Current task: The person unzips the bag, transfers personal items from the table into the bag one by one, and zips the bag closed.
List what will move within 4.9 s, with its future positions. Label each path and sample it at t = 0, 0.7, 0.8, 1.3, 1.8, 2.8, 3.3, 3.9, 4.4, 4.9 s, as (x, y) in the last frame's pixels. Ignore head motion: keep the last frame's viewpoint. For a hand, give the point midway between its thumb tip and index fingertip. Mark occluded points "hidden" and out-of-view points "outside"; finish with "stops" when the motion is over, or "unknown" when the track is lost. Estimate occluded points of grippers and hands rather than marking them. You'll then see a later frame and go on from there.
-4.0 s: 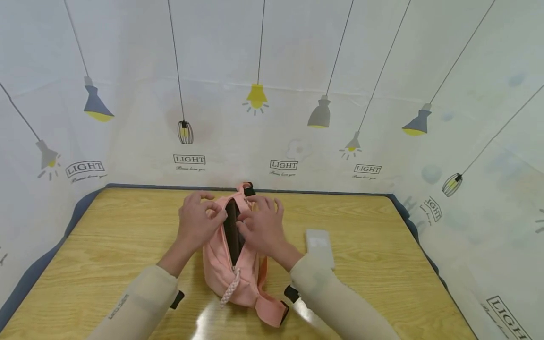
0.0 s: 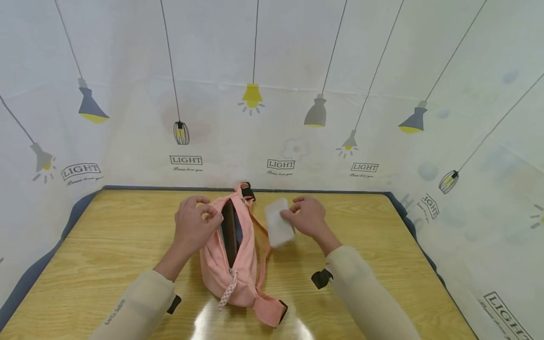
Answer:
white rectangular power bank: (279, 222) (234, 225) (233, 225) (228, 232) hidden hidden hidden hidden hidden hidden
left hand: (221, 216) (221, 215) (221, 215) (221, 214) (221, 214) (224, 215) (217, 216) (213, 240) (211, 229) (214, 247)
right hand: (285, 213) (245, 215) (242, 216) (231, 223) (230, 227) (233, 273) (239, 264) (241, 259) (234, 252) (235, 244)

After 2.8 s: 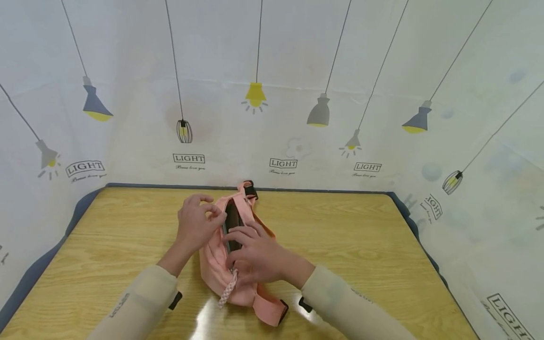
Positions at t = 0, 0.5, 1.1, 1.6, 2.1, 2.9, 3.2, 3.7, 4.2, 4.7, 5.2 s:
left hand: (226, 214) (220, 215) (215, 238) (213, 228) (217, 245) (230, 255) (228, 257) (230, 261) (229, 264) stops
right hand: (235, 271) (241, 263) (243, 257) (237, 251) (238, 242) (239, 238) (244, 228) (250, 207) (254, 190) (254, 187) (259, 193)

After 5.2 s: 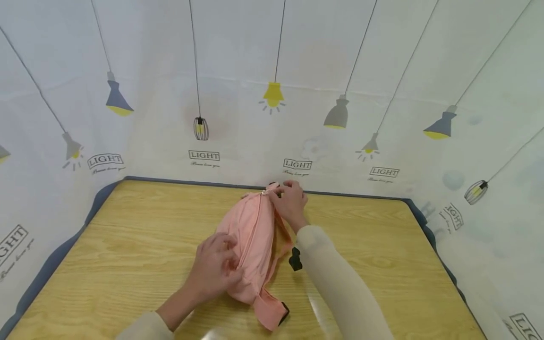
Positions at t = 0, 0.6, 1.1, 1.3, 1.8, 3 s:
left hand: (241, 265) (231, 224) (241, 219) (243, 218) (246, 227) unknown
right hand: (273, 193) (293, 204) (317, 210) (321, 212) (325, 218) unknown

